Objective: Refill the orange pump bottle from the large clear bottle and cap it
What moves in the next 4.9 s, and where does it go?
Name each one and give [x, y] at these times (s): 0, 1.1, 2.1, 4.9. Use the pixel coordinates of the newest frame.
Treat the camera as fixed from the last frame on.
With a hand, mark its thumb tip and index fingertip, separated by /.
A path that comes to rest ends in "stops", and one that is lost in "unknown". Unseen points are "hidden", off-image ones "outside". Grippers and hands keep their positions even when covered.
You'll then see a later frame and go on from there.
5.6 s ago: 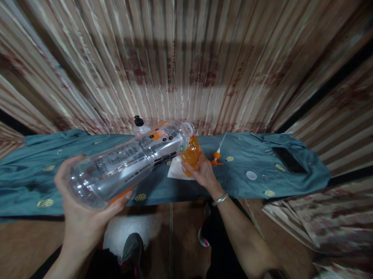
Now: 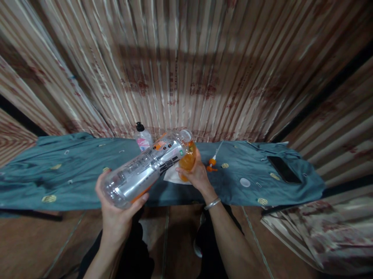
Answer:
right hand: [175, 169]/[194, 146] [178, 163]/[190, 145] stops

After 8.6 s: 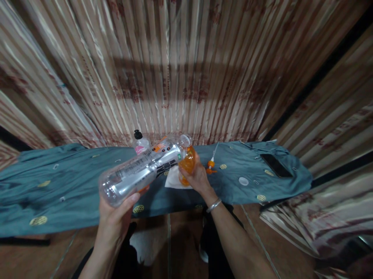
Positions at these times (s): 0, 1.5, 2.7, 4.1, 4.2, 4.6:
left hand: [142, 189]/[123, 166] [138, 187]/[120, 166] [139, 186]/[121, 165] [139, 194]/[114, 168] [139, 192]/[117, 168] [138, 190]/[120, 165]

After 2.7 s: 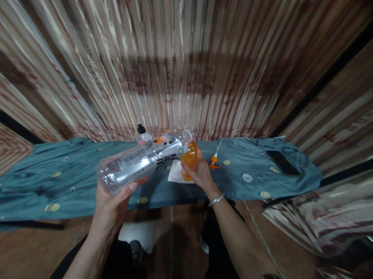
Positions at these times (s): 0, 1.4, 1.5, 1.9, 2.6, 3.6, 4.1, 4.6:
large clear plastic bottle with silver label: [144, 162] [141, 166] [141, 166] [141, 165] [138, 162] [141, 155] stops
left hand: [142, 179]/[124, 158] [141, 186]/[118, 161] [141, 185]/[120, 160] [140, 182]/[124, 158] [136, 179]/[121, 156] [129, 170]/[121, 151] [127, 164]/[120, 159] [128, 168]/[119, 160]

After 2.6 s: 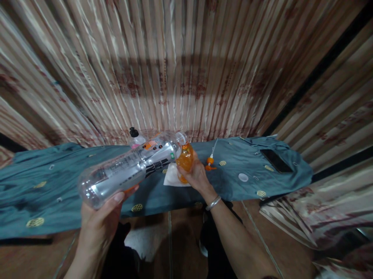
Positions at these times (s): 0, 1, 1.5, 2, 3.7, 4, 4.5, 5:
large clear plastic bottle with silver label: [131, 169] [134, 161] [135, 158] [133, 159] [127, 161] stops
left hand: [128, 188]/[112, 162] [120, 178]/[111, 157] [118, 171]/[111, 166] [119, 175]/[110, 167] [117, 179]/[90, 149] [118, 178]/[97, 150] stops

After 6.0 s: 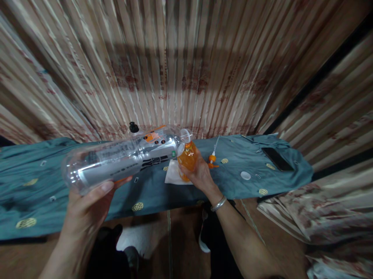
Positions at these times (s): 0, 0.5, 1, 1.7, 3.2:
large clear plastic bottle with silver label: [126, 160] [126, 159] [126, 159] [126, 159] [134, 162]
left hand: [117, 179]/[91, 152] [117, 179]/[92, 151] [117, 179]/[91, 151] [116, 179]/[95, 153] [121, 180]/[114, 161]

